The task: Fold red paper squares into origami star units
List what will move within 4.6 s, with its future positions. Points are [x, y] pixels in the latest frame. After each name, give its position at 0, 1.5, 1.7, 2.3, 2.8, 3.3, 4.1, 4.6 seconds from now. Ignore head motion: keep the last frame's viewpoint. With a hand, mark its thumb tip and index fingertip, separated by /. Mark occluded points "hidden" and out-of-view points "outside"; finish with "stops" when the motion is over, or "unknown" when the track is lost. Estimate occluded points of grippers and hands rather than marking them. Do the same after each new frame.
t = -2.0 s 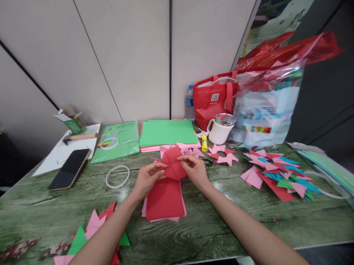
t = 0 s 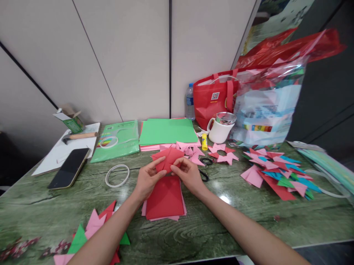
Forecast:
left hand: [168, 172]/[165, 156] [168, 172]/[165, 156] [169, 173]/[164, 156] [168, 172]/[168, 161] [168, 171]/[166, 159] [168, 171]/[166, 159] [169, 172]/[168, 165] [163, 167]/[163, 156]
right hand: [171, 167]/[175, 167] [169, 171]/[169, 166] [169, 170]/[169, 166] [170, 171]/[169, 167] [173, 167]/[178, 160] [173, 168]/[178, 162] [171, 169]/[178, 164] [170, 168]/[169, 163]

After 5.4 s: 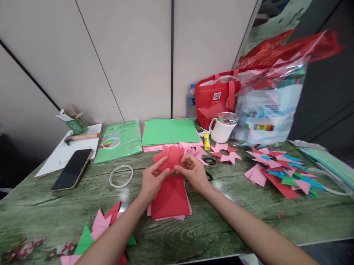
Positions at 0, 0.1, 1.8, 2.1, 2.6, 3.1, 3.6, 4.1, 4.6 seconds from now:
folded red origami paper: [171, 158] [173, 159] [174, 160] [167, 154] [173, 161] [173, 165] [174, 169] [172, 167] [172, 165]
left hand: [171, 170]/[166, 157] [172, 170]/[167, 157] [173, 174]/[170, 155] [168, 169]/[165, 155] [168, 166]/[165, 162] [168, 169]/[165, 167] [167, 166]/[166, 160] [168, 167]/[168, 159] [172, 172]/[170, 159]
right hand: [176, 168]/[181, 163] [179, 166]/[183, 159] [177, 165]/[178, 160] [202, 155]/[195, 162] unknown

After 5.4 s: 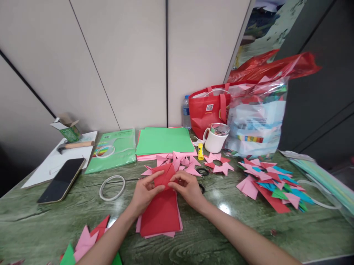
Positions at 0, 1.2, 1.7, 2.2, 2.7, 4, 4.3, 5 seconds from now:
left hand: [166, 185]/[163, 172] [167, 189]/[163, 169] [169, 189]/[166, 173] [167, 187]/[167, 176] [166, 186]/[165, 174] [166, 189]/[167, 176] [166, 188]/[166, 178] [159, 179]/[159, 170]
right hand: [168, 184]/[171, 184] [168, 185]/[171, 180] [169, 185]/[172, 180] [170, 183]/[171, 178] [172, 181]/[178, 176] [171, 187]/[171, 173] [168, 185]/[168, 179] [178, 177]/[173, 166]

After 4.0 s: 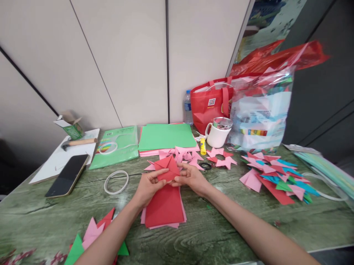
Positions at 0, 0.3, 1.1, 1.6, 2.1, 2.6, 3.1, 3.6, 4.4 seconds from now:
folded red origami paper: [167, 169] [166, 169] [165, 172] [167, 174] [168, 177] [172, 174] [170, 179] stops
left hand: [169, 182]/[169, 170] [168, 181]/[169, 171] [162, 172]/[162, 164] [162, 172]/[164, 167] [164, 174]/[164, 172] [165, 174]/[164, 166] [166, 176]/[166, 170] [164, 174]/[162, 179] [164, 174]/[163, 178]
right hand: [174, 180]/[174, 167] [171, 178]/[170, 172] [181, 169]/[176, 159] unknown

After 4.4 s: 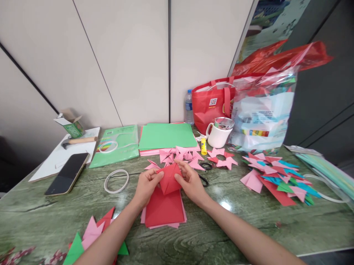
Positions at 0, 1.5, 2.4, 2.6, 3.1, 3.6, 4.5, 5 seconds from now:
left hand: [165, 174]/[164, 178] [165, 174]/[165, 184] [165, 173]/[166, 166] [169, 175]/[171, 181] [166, 173]/[170, 183] [168, 174]/[171, 182] [168, 176]/[170, 185] [173, 182]/[176, 184]
right hand: [175, 175]/[174, 161] [176, 170]/[174, 169] [176, 171]/[180, 166] [174, 175]/[174, 170] [175, 176]/[171, 168] [175, 175]/[172, 165] [174, 173]/[173, 172] [176, 169]/[177, 174]

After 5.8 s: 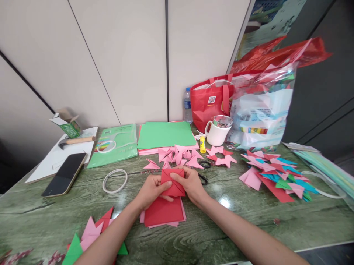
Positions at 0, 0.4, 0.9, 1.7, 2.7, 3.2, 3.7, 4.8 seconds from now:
folded red origami paper: [173, 183] [173, 183] [173, 183] [171, 184] [169, 185] [172, 191] [174, 196] [170, 192]
left hand: [174, 184]/[176, 186] [175, 184]/[176, 186] [174, 184]/[176, 186] [173, 183]/[172, 191] [172, 181]/[168, 192] [175, 188]/[169, 201] [178, 192]/[172, 205] [169, 178]/[163, 191]
right hand: [171, 174]/[171, 172] [171, 175]/[171, 172] [171, 175]/[171, 171] [170, 176]/[171, 175] [173, 172]/[174, 170] [170, 176]/[170, 181] stops

